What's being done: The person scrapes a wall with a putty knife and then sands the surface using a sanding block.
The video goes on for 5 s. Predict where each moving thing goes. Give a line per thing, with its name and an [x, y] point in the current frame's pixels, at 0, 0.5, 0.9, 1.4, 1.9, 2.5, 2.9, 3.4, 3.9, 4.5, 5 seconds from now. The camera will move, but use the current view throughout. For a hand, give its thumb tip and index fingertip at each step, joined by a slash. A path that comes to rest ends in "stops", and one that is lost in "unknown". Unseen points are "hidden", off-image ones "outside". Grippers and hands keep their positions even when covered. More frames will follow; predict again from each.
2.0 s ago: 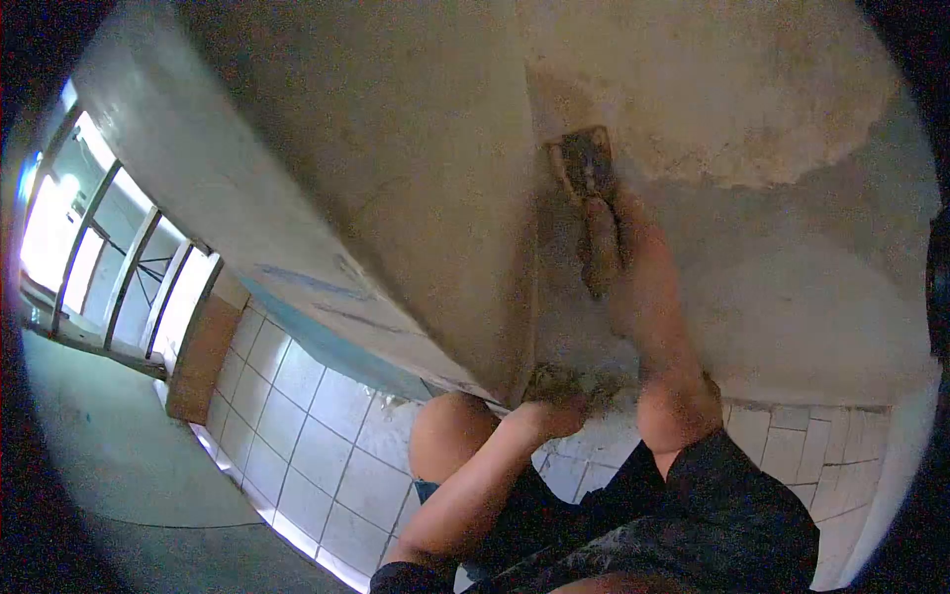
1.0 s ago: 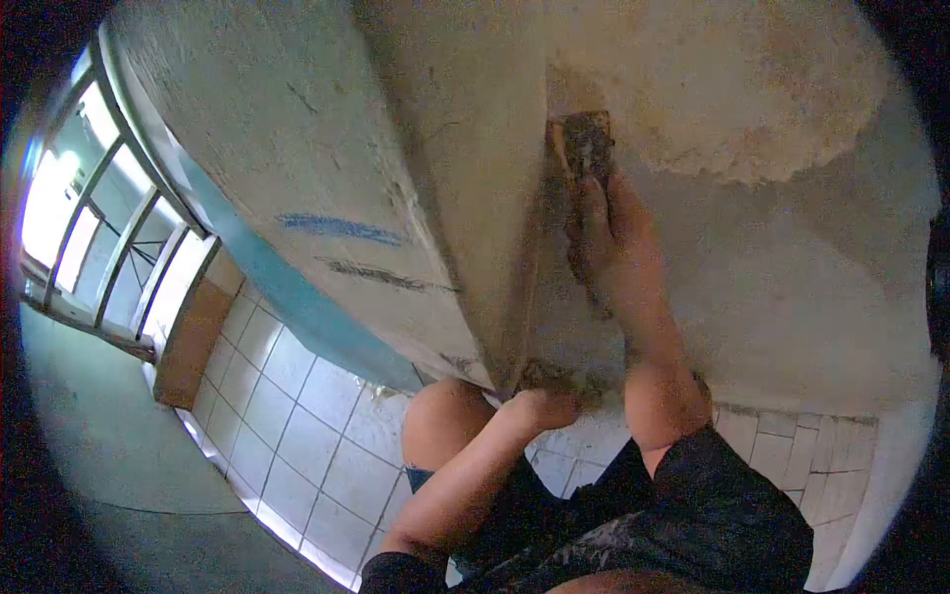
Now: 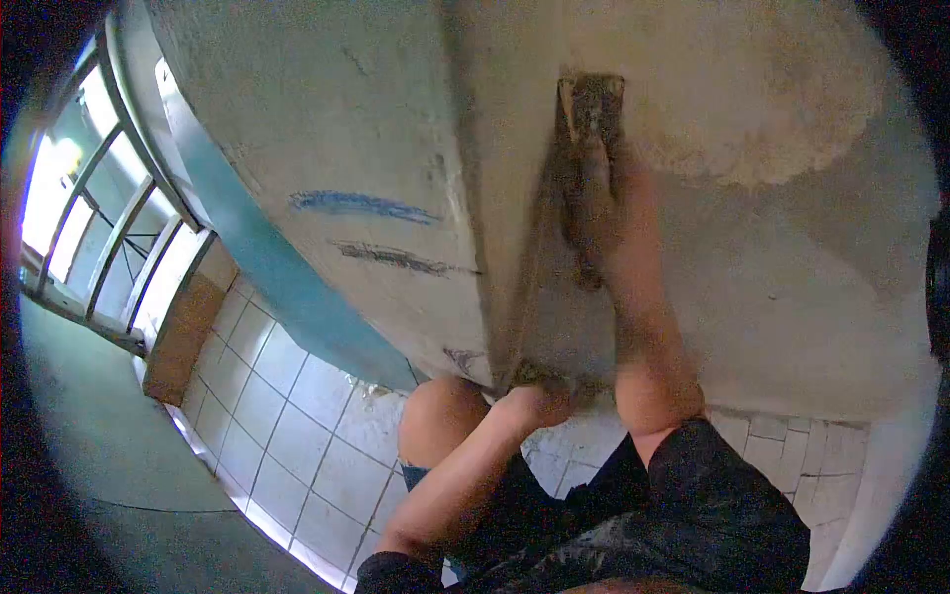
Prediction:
putty knife with dark handle: [595, 138] [621, 259] [604, 363] [612, 232] [614, 201] [626, 177] [628, 186] [638, 185] [663, 193] [658, 174] [657, 160]
left hand: [567, 404]/[570, 388] [561, 384]/[566, 367] [578, 361]/[576, 351] [626, 259]/[586, 219] [645, 240]/[595, 178] [664, 220]/[600, 164] [682, 185]/[594, 151] [696, 188]/[586, 128] [716, 207]/[604, 134] [725, 189]/[605, 115] [719, 174]/[597, 106]
right hand: [586, 151]/[585, 145] [621, 267]/[619, 266] [603, 377]/[602, 367] [618, 307]/[624, 271] [620, 278]/[629, 229] [624, 283]/[631, 229] [648, 270]/[658, 225] [651, 255]/[660, 225] [669, 264]/[676, 227] [678, 238]/[681, 208] [676, 205]/[687, 185]

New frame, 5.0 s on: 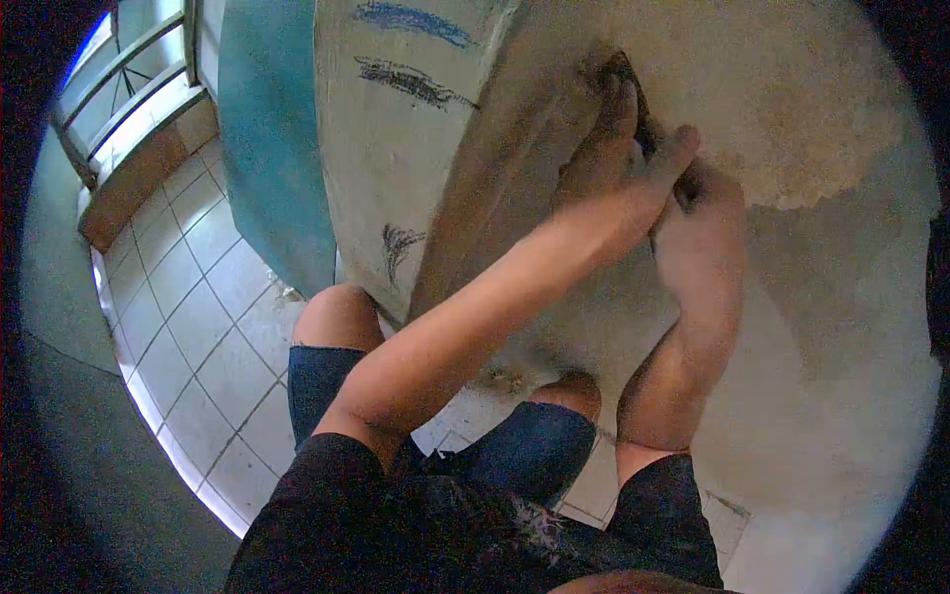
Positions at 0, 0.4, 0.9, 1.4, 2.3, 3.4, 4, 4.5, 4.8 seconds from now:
putty knife with dark handle: [644, 125] [648, 122] [650, 104] [663, 106] [650, 96] [589, 184] [598, 191] [572, 338] [582, 375]
left hand: [691, 147]/[613, 74] [697, 156]/[623, 65] [689, 148]/[612, 77] [696, 147]/[626, 74] [678, 144]/[634, 79] [564, 204]/[590, 167] [567, 228]/[596, 185] [518, 243]/[543, 216] [490, 274]/[512, 250]
right hand: [649, 156]/[661, 160] [655, 154]/[657, 147] [676, 135]/[673, 136] [683, 129]/[680, 116] [674, 126]/[672, 120] [574, 246]/[601, 192] [587, 244]/[609, 209] [570, 376]/[573, 361] [578, 409]/[581, 394]

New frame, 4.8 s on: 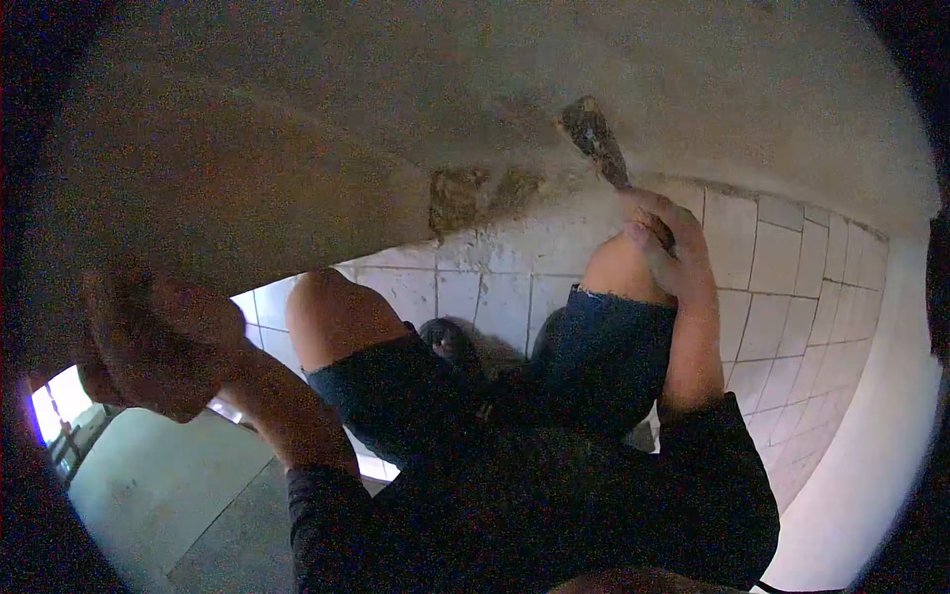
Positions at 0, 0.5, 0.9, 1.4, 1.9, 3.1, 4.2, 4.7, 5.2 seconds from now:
putty knife with dark handle: [612, 169] [656, 182] [565, 190] [538, 230] [580, 229] [672, 354] [212, 65] [144, 34] [134, 55]
left hand: [239, 269]/[186, 259] [302, 283]/[254, 252] [244, 188]/[197, 153] [302, 69]/[256, 36] [291, 150]/[228, 109] [273, 286]/[249, 240] [222, 120]/[138, 33] unknown
right hand: [630, 229]/[625, 199] [667, 246]/[666, 211] [617, 243]/[585, 208] [587, 243]/[552, 240] [617, 254]/[591, 241] [670, 391]/[680, 346] [250, 149]/[230, 31] [227, 111]/[216, 37] [234, 159]/[181, 48]

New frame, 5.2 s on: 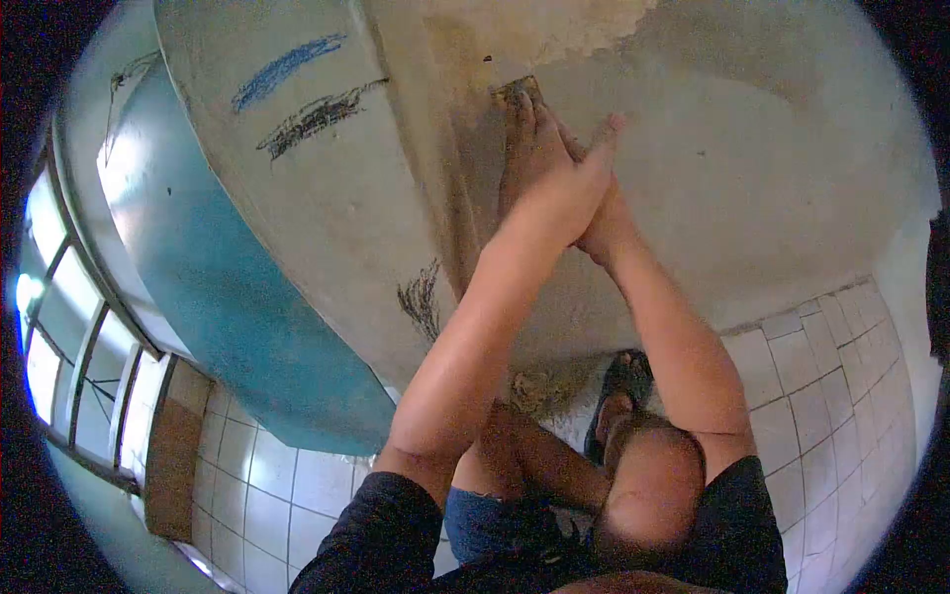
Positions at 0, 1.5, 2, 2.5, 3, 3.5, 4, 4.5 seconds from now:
putty knife with dark handle: [543, 113] [528, 84] [533, 84] [571, 222] [594, 369] [640, 278] [666, 281] [751, 341]
left hand: [618, 126]/[529, 101] [582, 131]/[572, 95] [624, 111]/[564, 88] [606, 227]/[576, 209] [549, 373]/[549, 368] [547, 392]/[545, 386] [563, 373]/[558, 361] [577, 370]/[574, 345]
right hand: [532, 195]/[543, 130] [538, 178]/[546, 151] [546, 164]/[554, 145] [571, 255]/[567, 231] [608, 382]/[597, 366] [639, 283]/[646, 258] [675, 316]/[681, 283] [740, 360]/[753, 312]

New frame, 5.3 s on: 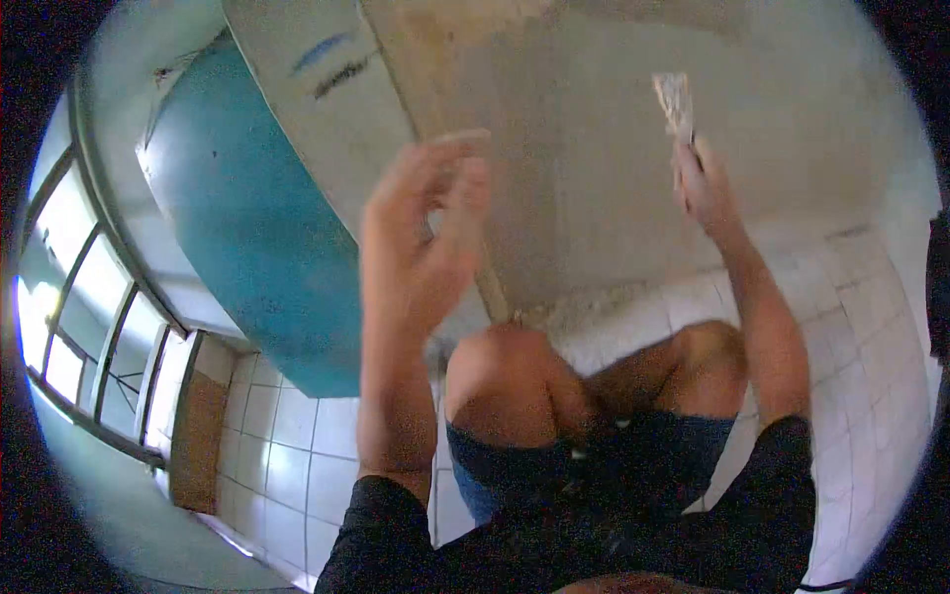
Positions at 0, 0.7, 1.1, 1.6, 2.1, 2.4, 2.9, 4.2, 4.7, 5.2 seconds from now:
putty knife with dark handle: [681, 126] [539, 108] [496, 84] [498, 80] [495, 71] [496, 68] [504, 66] [524, 99] [642, 289] [609, 277]
left hand: [482, 172]/[479, 146] [548, 104]/[535, 87] [503, 82]/[476, 66] [504, 72]/[478, 68] [509, 67]/[477, 58] [508, 64]/[478, 57] [516, 58]/[488, 53] [533, 94]/[506, 87] [566, 247]/[562, 251] [558, 233]/[553, 241]
right hand: [681, 144]/[674, 150] [552, 147]/[556, 103] [499, 125]/[500, 102] [499, 107]/[503, 96] [497, 103]/[503, 100] [499, 99]/[502, 95] [505, 92]/[503, 91] [533, 126]/[534, 119] [634, 304]/[631, 297] [626, 287]/[619, 276]

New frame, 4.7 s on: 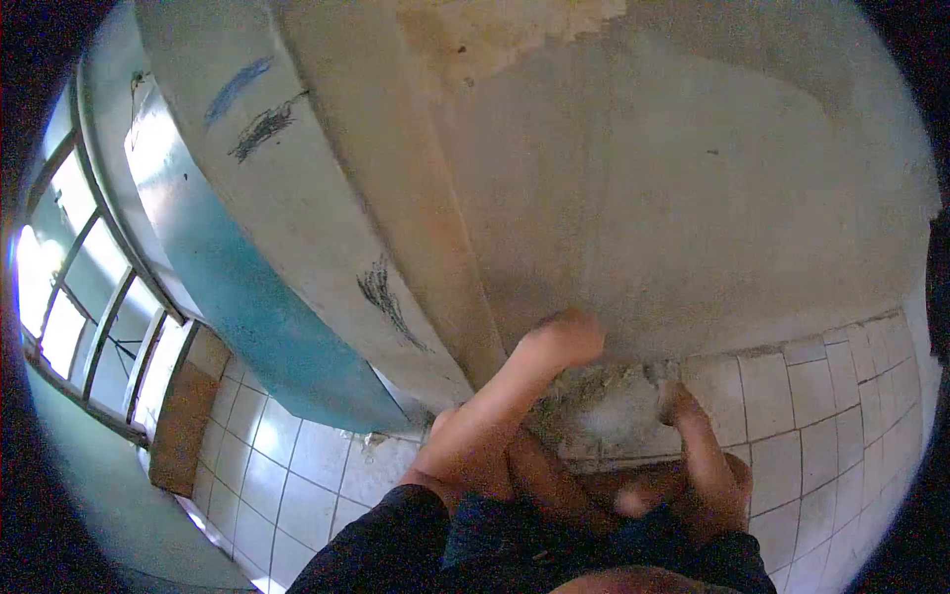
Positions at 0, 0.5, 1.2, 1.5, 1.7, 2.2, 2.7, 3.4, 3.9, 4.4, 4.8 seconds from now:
putty knife with dark handle: [663, 380] [629, 366] [639, 354] [633, 338] [640, 346] [642, 359] [616, 372] [627, 377] [627, 386] [612, 364] [585, 169]
left hand: [584, 342]/[579, 341] [577, 326]/[569, 330] [590, 313]/[589, 298] [593, 311]/[593, 298] [597, 313]/[596, 297] [641, 253]/[640, 227] [528, 92]/[481, 66] [553, 98]/[516, 73] [602, 203]/[578, 172] [551, 259]/[543, 238] [582, 267]/[570, 215]
right hand: [650, 397]/[650, 386] [646, 383]/[641, 367] [640, 361]/[640, 357] [644, 360]/[642, 361] [646, 367]/[647, 366] [649, 378]/[653, 355] [624, 387]/[629, 383] [629, 388]/[634, 363] [632, 398]/[629, 370] [611, 382]/[615, 358] [584, 202]/[596, 160]

